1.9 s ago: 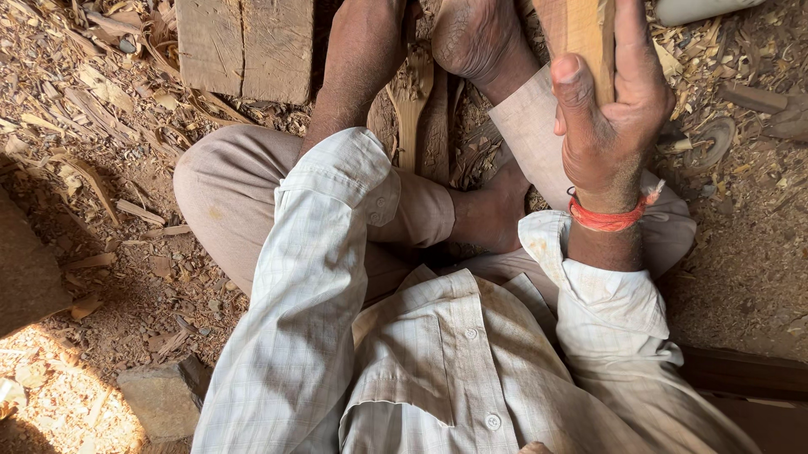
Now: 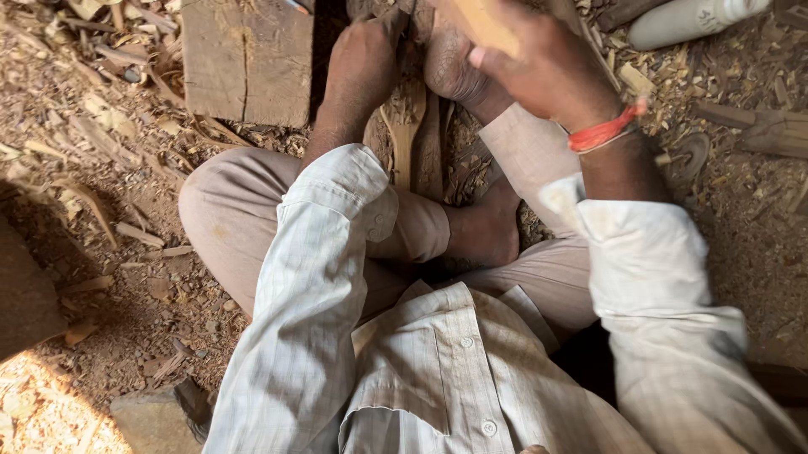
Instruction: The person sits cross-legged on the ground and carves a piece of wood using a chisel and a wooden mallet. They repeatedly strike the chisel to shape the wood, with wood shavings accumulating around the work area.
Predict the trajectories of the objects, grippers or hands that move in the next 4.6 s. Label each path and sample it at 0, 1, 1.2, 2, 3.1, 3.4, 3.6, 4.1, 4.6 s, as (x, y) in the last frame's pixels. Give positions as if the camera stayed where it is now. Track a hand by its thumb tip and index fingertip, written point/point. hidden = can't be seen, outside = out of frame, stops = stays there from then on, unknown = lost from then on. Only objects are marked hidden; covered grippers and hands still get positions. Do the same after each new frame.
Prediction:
wooden mallet: (480, 19) (543, 82) (550, 80) (546, 82) (543, 81) (543, 81) (541, 80) (512, 66) (432, 49)
thin dark metal chisel: (405, 10) (359, 48) (370, 42) (403, 62) (391, 43) (382, 45) (375, 47) (380, 48) (370, 44)
left hand: (399, 36)/(400, 13) (372, 49)/(357, 46) (382, 50)/(366, 48) (411, 63)/(401, 60) (399, 55)/(391, 35) (386, 62)/(371, 34) (380, 58)/(368, 38) (380, 54)/(372, 39) (377, 58)/(366, 49)
right hand: (478, 47)/(494, 6) (572, 109)/(560, 117) (573, 106)/(560, 114) (562, 106)/(554, 108) (559, 105)/(550, 107) (560, 104)/(551, 107) (562, 102)/(553, 105) (499, 101)/(533, 43) (424, 69)/(430, 38)

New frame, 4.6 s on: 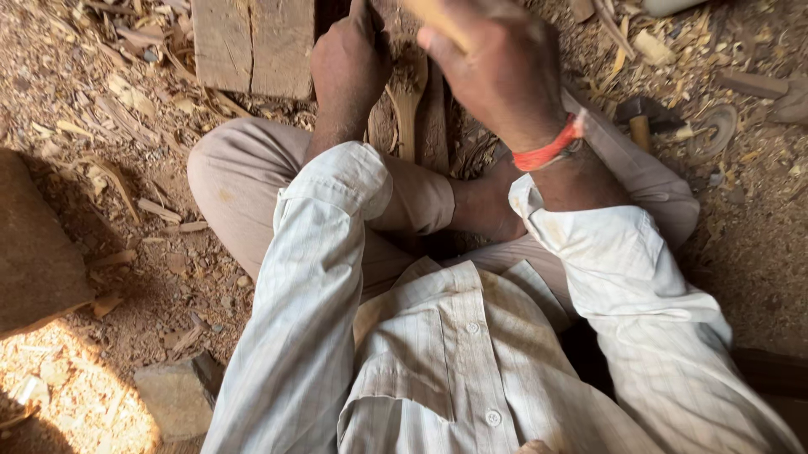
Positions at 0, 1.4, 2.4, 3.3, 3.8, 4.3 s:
wooden mallet: (436, 15) (443, 13) (367, 20) (375, 11) (401, 13) hidden
thin dark metal chisel: (374, 15) (355, 14) hidden hidden (356, 20) (354, 29)
left hand: (382, 31)/(370, 21) (375, 43)/(351, 20) (379, 45)/(360, 31) (387, 38)/(366, 16) (370, 25)/(357, 20) (372, 43)/(357, 41)
right hand: (427, 38)/(434, 2) (452, 43)/outside (411, 50)/(392, 4) (404, 41)/(406, 5) (423, 40)/(430, 15) unknown

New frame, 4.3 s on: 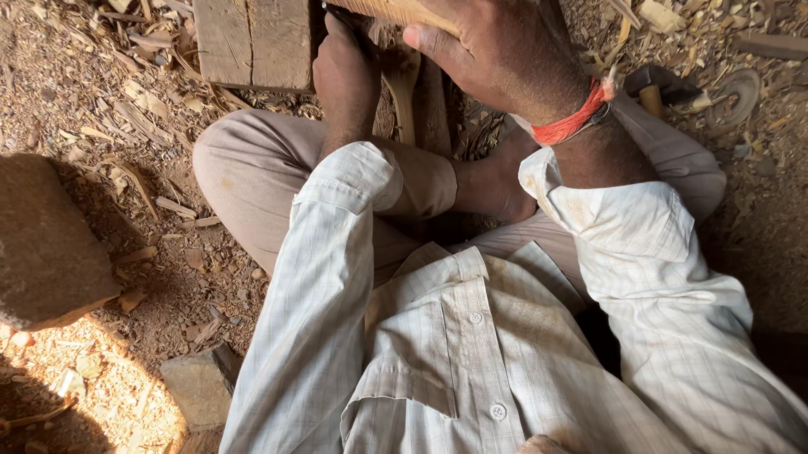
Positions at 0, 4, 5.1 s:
wooden mallet: hidden (347, 7) (637, 68)
thin dark metal chisel: (343, 18) hidden (365, 34)
left hand: (363, 30)/(348, 29) (367, 36)/(352, 26) (378, 33)/(365, 29)

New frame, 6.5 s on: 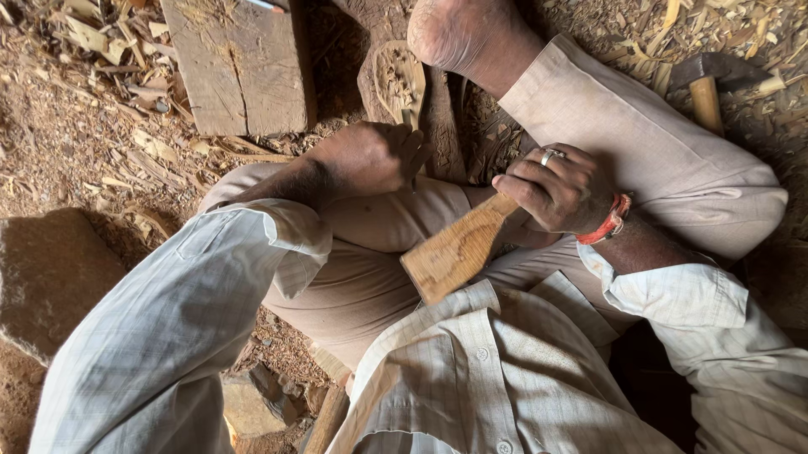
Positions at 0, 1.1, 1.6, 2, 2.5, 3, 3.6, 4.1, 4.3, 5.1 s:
wooden mallet: (461, 246) (446, 219) (445, 249) (434, 201) (440, 229) (468, 149) (609, 10) outside outside outside
thin dark metal chisel: (410, 149) (414, 152) (401, 153) (407, 146) (401, 134) (400, 72) outside outside outside outside
left hand: (406, 157)/(425, 137) (377, 160)/(370, 155) (394, 147)/(408, 143) (397, 168)/(400, 144) (378, 150)/(388, 142) (403, 93)/(406, 74) (398, 9)/outside outside outside (415, 8)/outside
right hand: (500, 187)/(500, 175) (500, 179)/(509, 168) (496, 192)/(497, 185) (505, 171)/(503, 166) (494, 179)/(503, 181) (511, 162)/(522, 131) (587, 43)/(578, 47) (625, 28)/(610, 1) outside outside

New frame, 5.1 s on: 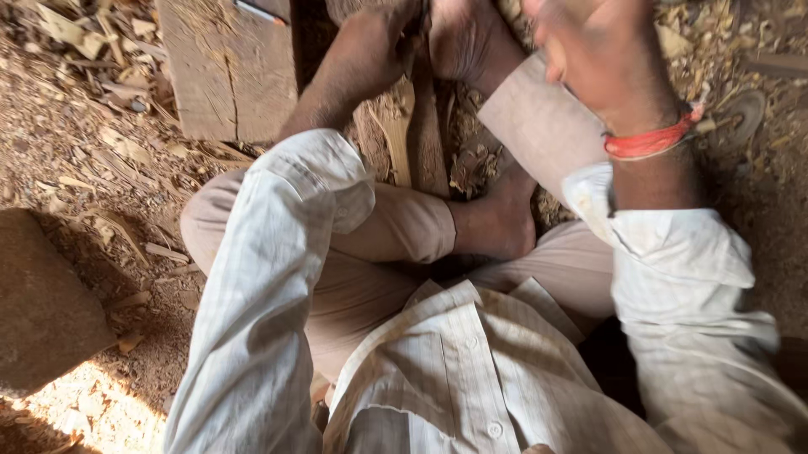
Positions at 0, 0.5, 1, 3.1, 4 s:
wooden mallet: (562, 32) (583, 25) (487, 23) hidden (497, 84)
thin dark metal chisel: (423, 21) (427, 22) (428, 40) (377, 12) hidden
left hand: (412, 43)/(415, 8) (414, 46)/(420, 23) (420, 61)/(422, 41) (377, 35)/(368, 22) (379, 93)/(391, 75)
right hand: (540, 1)/(545, 2) outside (499, 79)/(522, 14) outside (503, 136)/(521, 84)

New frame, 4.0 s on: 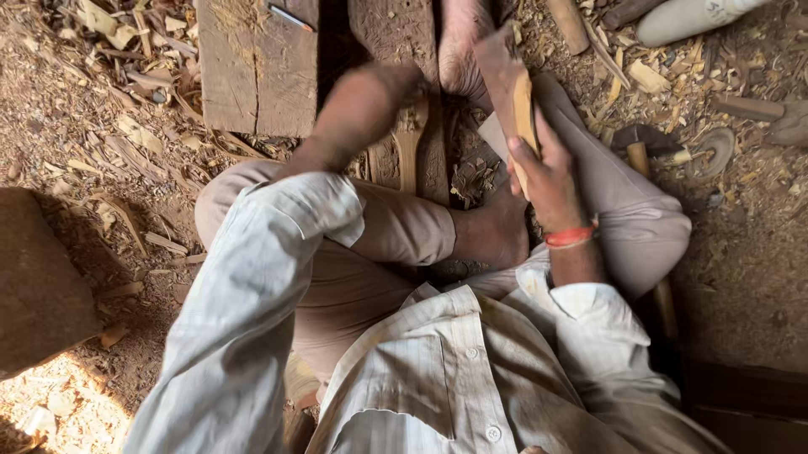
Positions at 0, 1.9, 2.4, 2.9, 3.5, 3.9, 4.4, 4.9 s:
wooden mallet: (510, 91) (559, 73) (478, 33) (505, 23) (458, 24) (459, 26) (506, 10) (519, 41)
right hand: (513, 137)/(529, 94) (523, 45)/(530, 63) (484, 34)/(490, 16) (478, 38)/(493, 29) (455, 29)/outside (483, 6)/outside (476, 30)/(486, 13) (512, 73)/(543, 16)

